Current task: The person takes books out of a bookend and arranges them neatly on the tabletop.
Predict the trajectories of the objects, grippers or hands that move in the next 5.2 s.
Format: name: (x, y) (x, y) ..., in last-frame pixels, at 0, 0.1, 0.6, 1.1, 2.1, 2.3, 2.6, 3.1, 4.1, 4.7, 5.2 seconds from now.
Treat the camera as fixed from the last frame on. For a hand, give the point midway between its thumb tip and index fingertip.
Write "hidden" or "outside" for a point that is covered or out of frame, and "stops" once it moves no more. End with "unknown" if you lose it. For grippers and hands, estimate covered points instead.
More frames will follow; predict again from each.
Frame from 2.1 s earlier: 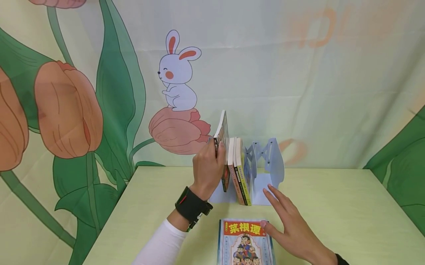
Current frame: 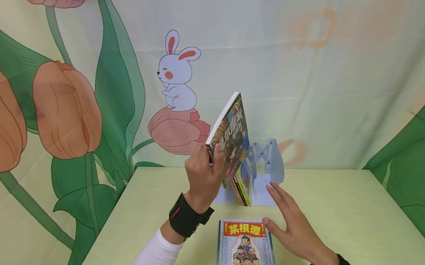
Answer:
dark illustrated Sherlock Holmes book: (231, 140) (231, 140) (231, 151) (233, 161) (239, 184) (239, 188) (240, 195) (243, 205) (247, 211) (247, 210) (251, 204)
left hand: (213, 150) (213, 150) (211, 158) (212, 166) (216, 178) (216, 180) (214, 184) (213, 188) (211, 182) (213, 186) (218, 194)
right hand: (255, 194) (255, 194) (259, 191) (257, 184) (258, 179) (257, 178) (256, 179) (256, 180) (261, 184) (266, 185) (270, 182)

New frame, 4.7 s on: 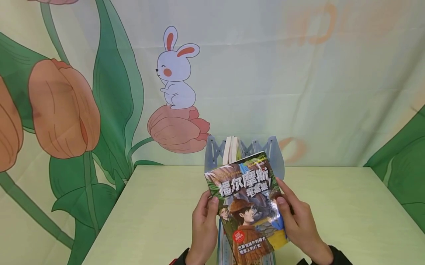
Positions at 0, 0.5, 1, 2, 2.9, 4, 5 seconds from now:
dark illustrated Sherlock Holmes book: (248, 209) (251, 203) (251, 204) (248, 217) (248, 229) (248, 240) (247, 246)
left hand: (213, 186) (218, 193) (216, 193) (215, 199) (216, 210) (217, 225) (219, 234)
right hand: (266, 184) (270, 181) (266, 184) (262, 197) (261, 209) (259, 220) (257, 228)

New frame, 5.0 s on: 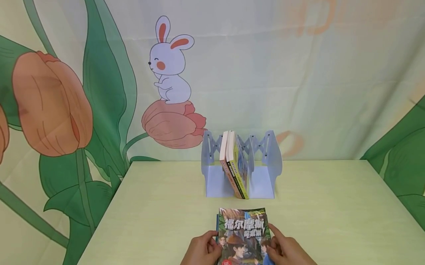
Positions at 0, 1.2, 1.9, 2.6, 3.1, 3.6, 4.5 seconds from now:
left hand: (216, 230) (216, 230) (215, 229) (209, 211) (207, 197) (210, 186) (212, 165)
right hand: (255, 223) (255, 225) (255, 227) (260, 206) (260, 200) (259, 198) (257, 197)

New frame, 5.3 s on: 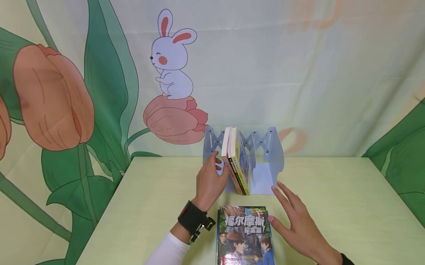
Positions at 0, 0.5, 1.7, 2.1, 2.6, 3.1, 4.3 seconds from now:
peach and white paperback book: (228, 160) (228, 160) (229, 160) (229, 160) (229, 160) (227, 157) (224, 152)
left hand: (217, 155) (220, 154) (222, 151) (222, 151) (222, 151) (220, 147) (215, 141)

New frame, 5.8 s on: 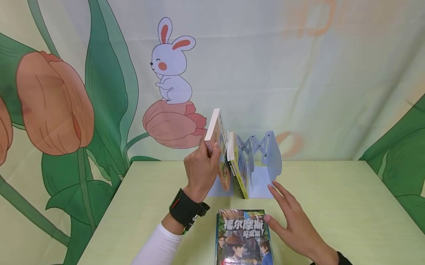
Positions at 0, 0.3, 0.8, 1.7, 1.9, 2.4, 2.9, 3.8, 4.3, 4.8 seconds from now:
peach and white paperback book: (219, 149) (218, 147) (217, 146) (213, 145) (212, 145) (212, 146) (214, 150) (224, 171) (230, 179) (237, 187)
left hand: (209, 147) (208, 144) (207, 146) (202, 148) (201, 145) (199, 147) (199, 152) (205, 164) (210, 170) (212, 170)
right hand: (257, 193) (257, 193) (257, 193) (257, 193) (257, 192) (258, 192) (259, 190) (259, 176) (259, 172) (256, 171)

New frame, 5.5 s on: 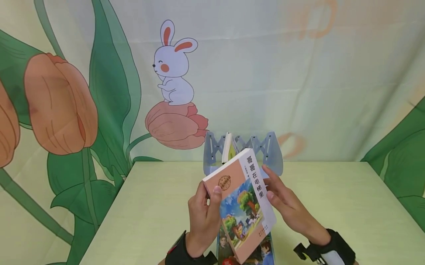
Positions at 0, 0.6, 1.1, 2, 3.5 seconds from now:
peach and white paperback book: (241, 205) (246, 210) (248, 213) (250, 209) (248, 214)
left hand: (215, 178) (213, 174) (214, 174) (212, 176) (213, 186)
right hand: (255, 175) (256, 176) (259, 178) (264, 178) (260, 185)

